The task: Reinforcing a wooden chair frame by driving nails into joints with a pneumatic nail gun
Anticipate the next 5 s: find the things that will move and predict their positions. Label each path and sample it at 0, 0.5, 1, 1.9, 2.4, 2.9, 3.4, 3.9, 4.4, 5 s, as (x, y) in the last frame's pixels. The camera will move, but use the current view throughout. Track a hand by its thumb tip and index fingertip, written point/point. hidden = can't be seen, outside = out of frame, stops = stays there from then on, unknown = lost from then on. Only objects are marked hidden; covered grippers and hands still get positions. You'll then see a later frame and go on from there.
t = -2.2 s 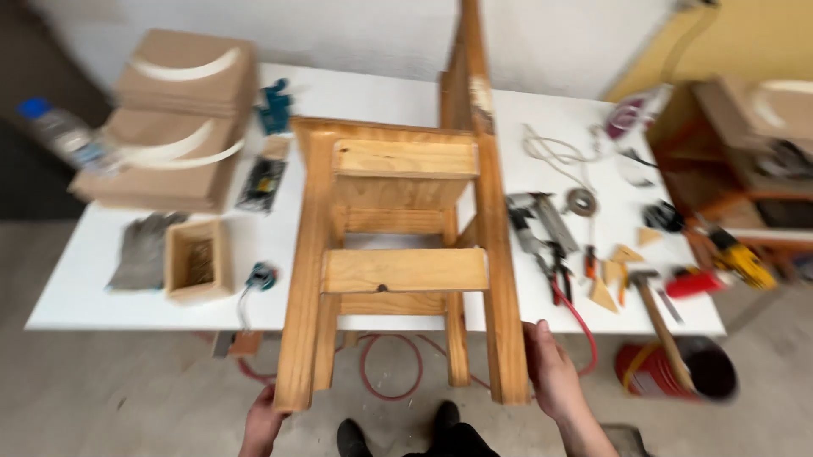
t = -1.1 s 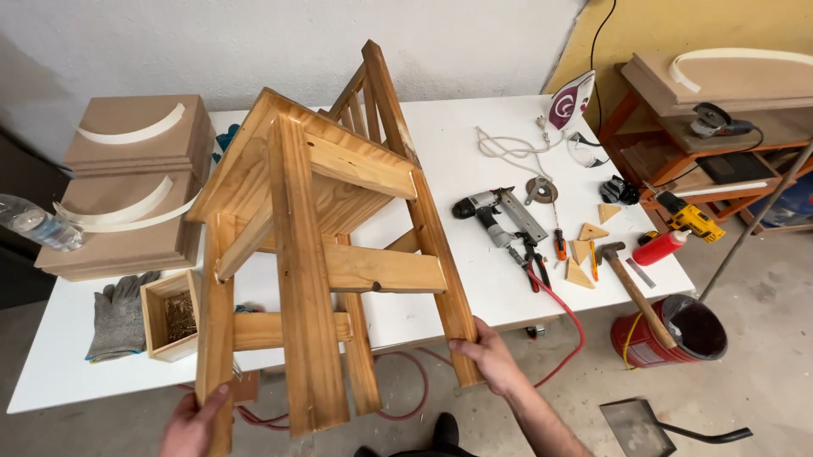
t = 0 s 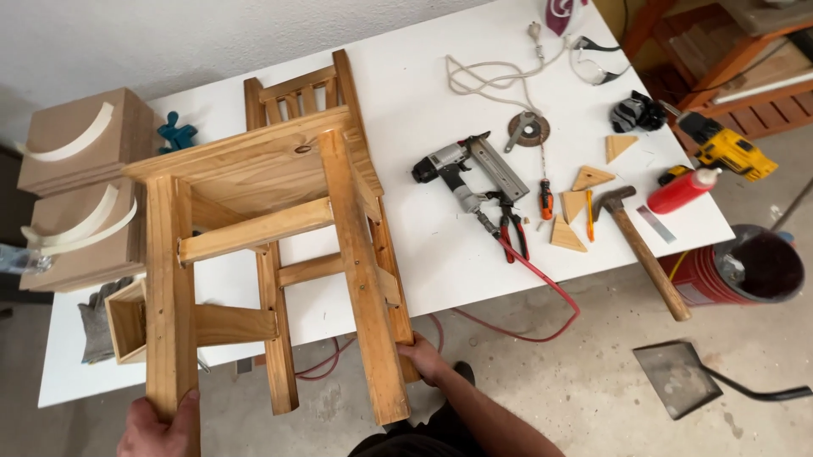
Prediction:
small wooden chair: (269, 197) (273, 197) (292, 178) (274, 185) (308, 180) (314, 183) (292, 191) (273, 193) stops
gray and black pneumatic nail gun: (466, 171) (466, 171) (466, 171) (466, 171) (466, 171) (466, 171) (456, 163) (448, 143) (457, 30) (327, 48)
left hand: (192, 393)/(164, 428) (252, 367)/(271, 363) (273, 377)/(282, 358) (174, 384)/(158, 389) (180, 376)/(164, 369) (187, 379)/(168, 380) (181, 393)/(128, 395) (231, 350)/(204, 332) (311, 112)/(299, 37) (332, 80)/(317, 30)
right hand: (389, 349)/(394, 337) (428, 325)/(427, 322) (371, 342)/(409, 288) (381, 340)/(399, 316) (384, 337)/(398, 319) (409, 324)/(422, 318) (456, 205)/(481, 190) (456, 177)/(465, 168) (467, 88)/(521, 114) (358, 85)/(377, 65)

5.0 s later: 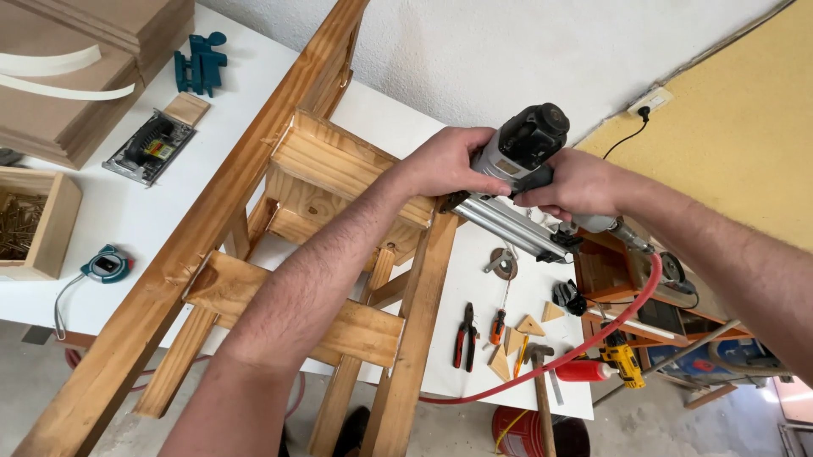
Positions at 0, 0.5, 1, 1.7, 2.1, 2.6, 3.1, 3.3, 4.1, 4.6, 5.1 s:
gray and black pneumatic nail gun: (514, 171) (506, 160) (501, 159) (499, 167) (498, 168) (503, 167) (502, 158) (499, 165) (463, 297) (434, 317) (424, 338)
left hand: (508, 197)/(511, 153) (502, 189)/(505, 147) (495, 195)/(496, 154) (495, 203)/(498, 165) (494, 206)/(494, 169) (501, 201)/(502, 159) (498, 194)/(498, 156) (495, 198)/(496, 159) (485, 327)/(471, 283) (474, 345)/(447, 302) (470, 360)/(460, 308)
right hand: (519, 211)/(552, 215) (511, 201)/(543, 209) (510, 201)/(545, 208) (512, 210)/(549, 220) (510, 211)/(546, 220) (515, 207)/(550, 219) (511, 204)/(547, 214) (510, 205)/(547, 215) (503, 326)/(510, 317) (496, 340)/(500, 331) (493, 346)/(506, 346)

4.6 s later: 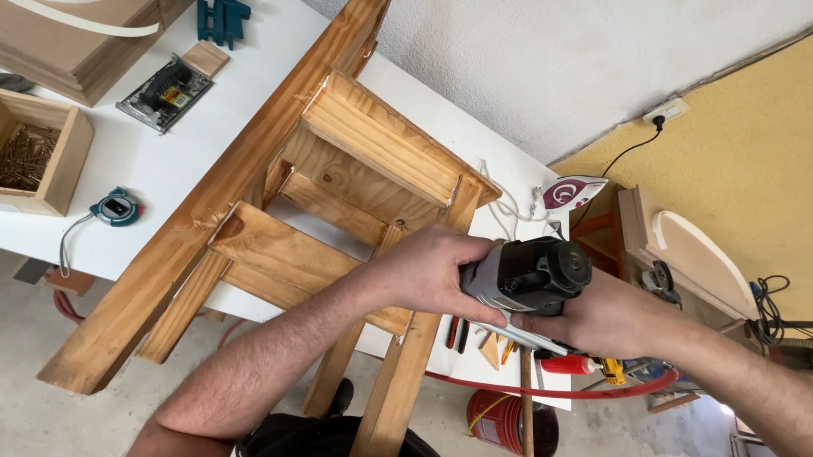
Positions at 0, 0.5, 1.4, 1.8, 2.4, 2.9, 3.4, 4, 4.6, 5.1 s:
small wooden chair: (346, 182) (346, 182) (346, 182) (346, 182) (346, 182) (346, 182) (359, 187) (370, 183) (359, 180) (356, 175)
gray and black pneumatic nail gun: (514, 282) (510, 294) (503, 329) (514, 323) (504, 303) (520, 314) (566, 303) (589, 247) (555, 149) (542, 147)
left hand: (499, 323)/(474, 280) (496, 337)/(488, 287) (486, 371)/(476, 319) (495, 371)/(485, 314) (492, 351)/(474, 302) (502, 357)/(505, 300) (393, 258)/(361, 271) (394, 260)/(356, 276) (395, 261)/(368, 277) (395, 262)/(369, 278)
right hand: (516, 322)/(518, 314) (513, 327)/(525, 329) (507, 365)/(520, 359) (512, 362)/(524, 351) (509, 344)/(519, 336) (518, 344)/(528, 343) (566, 330)/(590, 333) (593, 272)/(581, 246) (550, 179)/(588, 196) (546, 178)/(581, 190)

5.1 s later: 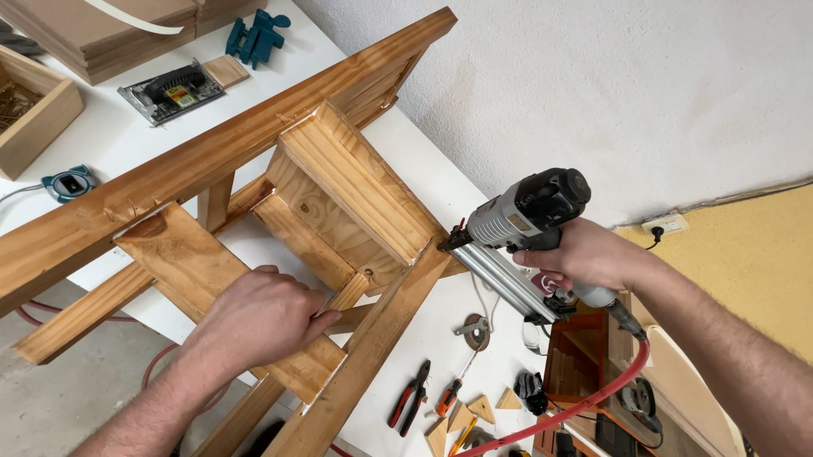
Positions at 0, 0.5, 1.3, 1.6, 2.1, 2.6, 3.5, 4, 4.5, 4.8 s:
small wooden chair: (315, 213) (314, 220) (316, 219) (316, 224) (321, 219) (340, 221) (346, 231) (401, 252) (357, 236) (378, 226)
gray and black pneumatic nail gun: (514, 228) (540, 229) (524, 243) (536, 256) (528, 256) (531, 386) (461, 359) (427, 389) (449, 359) (439, 349)
left hand: (329, 318)/(295, 329) (328, 318)/(297, 329) (326, 317)/(295, 327) (329, 316)/(298, 328) (334, 315)/(302, 325) (318, 312)/(273, 318) (402, 172)/(361, 189) (403, 256)/(381, 226) (269, 393)/(286, 334) (270, 354)/(268, 263)
right hand: (515, 262)/(549, 284) (537, 266)/(568, 290) (523, 281)/(559, 308) (528, 296)/(567, 323) (525, 295)/(565, 325) (513, 407)/(517, 441) (451, 372)/(443, 403) (417, 403)/(420, 435) (435, 362)/(429, 382) (430, 348)/(424, 358)

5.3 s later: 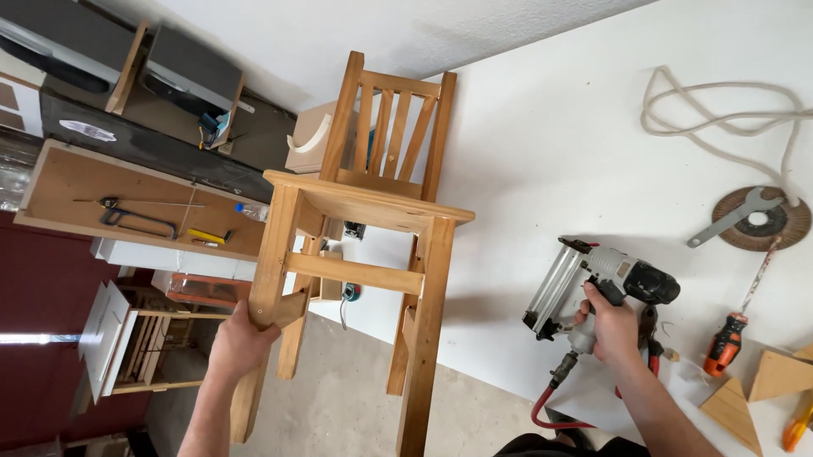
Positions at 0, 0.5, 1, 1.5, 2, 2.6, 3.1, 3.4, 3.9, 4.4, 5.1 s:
small wooden chair: (362, 222) (360, 219) (364, 221) (350, 224) (367, 231) (384, 238) (400, 244) stops
gray and black pneumatic nail gun: (607, 279) (607, 279) (601, 287) (594, 286) (651, 328) (559, 313) (230, 257) (246, 236) (256, 227) (262, 228) (255, 235)
left hand: (274, 329)/(257, 324) (272, 327)/(254, 323) (278, 328)/(259, 323) (277, 323)/(263, 309) (289, 335)/(274, 329) (323, 345)/(318, 337) (291, 328)/(292, 304) (255, 252)/(239, 213) (263, 241)/(252, 207) (271, 242)/(260, 210) (264, 254)/(255, 223)
right hand: (586, 282)/(586, 296) (592, 281)/(586, 294) (579, 304)/(586, 334) (571, 313)/(594, 363) (625, 356)/(633, 406) (539, 358)/(590, 399) (249, 279)/(258, 272) (257, 256)/(255, 250) (267, 250)/(269, 241) (272, 248)/(273, 240) (268, 258)/(267, 249)

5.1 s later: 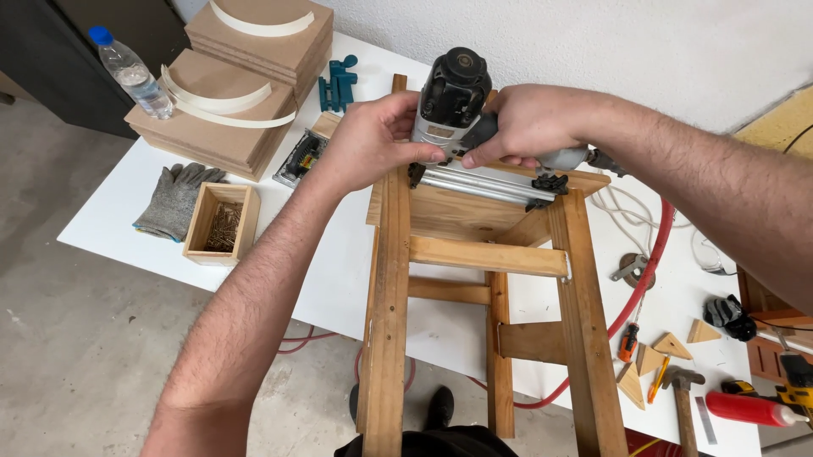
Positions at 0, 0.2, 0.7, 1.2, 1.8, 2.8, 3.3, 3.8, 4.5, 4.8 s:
small wooden chair: (466, 218) (466, 218) (466, 218) (466, 218) (466, 218) (466, 218) (469, 216) (448, 212) (434, 208) (438, 204)
gray and black pneumatic nail gun: (455, 127) (452, 124) (445, 130) (452, 119) (449, 123) outside (635, 363) (619, 360) (572, 355) (573, 380)
left hand: (443, 161)/(440, 108) (442, 159)/(439, 106) (436, 164)/(429, 110) (442, 151)/(436, 101) (440, 156)/(434, 102) (354, 384)/(326, 359) (400, 423)/(360, 422) (350, 412)/(313, 416) (335, 424)/(295, 389) (332, 420)/(296, 386)
right hand: (459, 170)/(507, 159) (459, 170)/(502, 157) (453, 168)/(488, 163) (455, 160)/(505, 150) (459, 158)/(489, 154) (808, 341)/(795, 363) (626, 370)/(620, 370) (607, 372)/(602, 371) (561, 373)/(557, 371) (558, 395)/(556, 395)

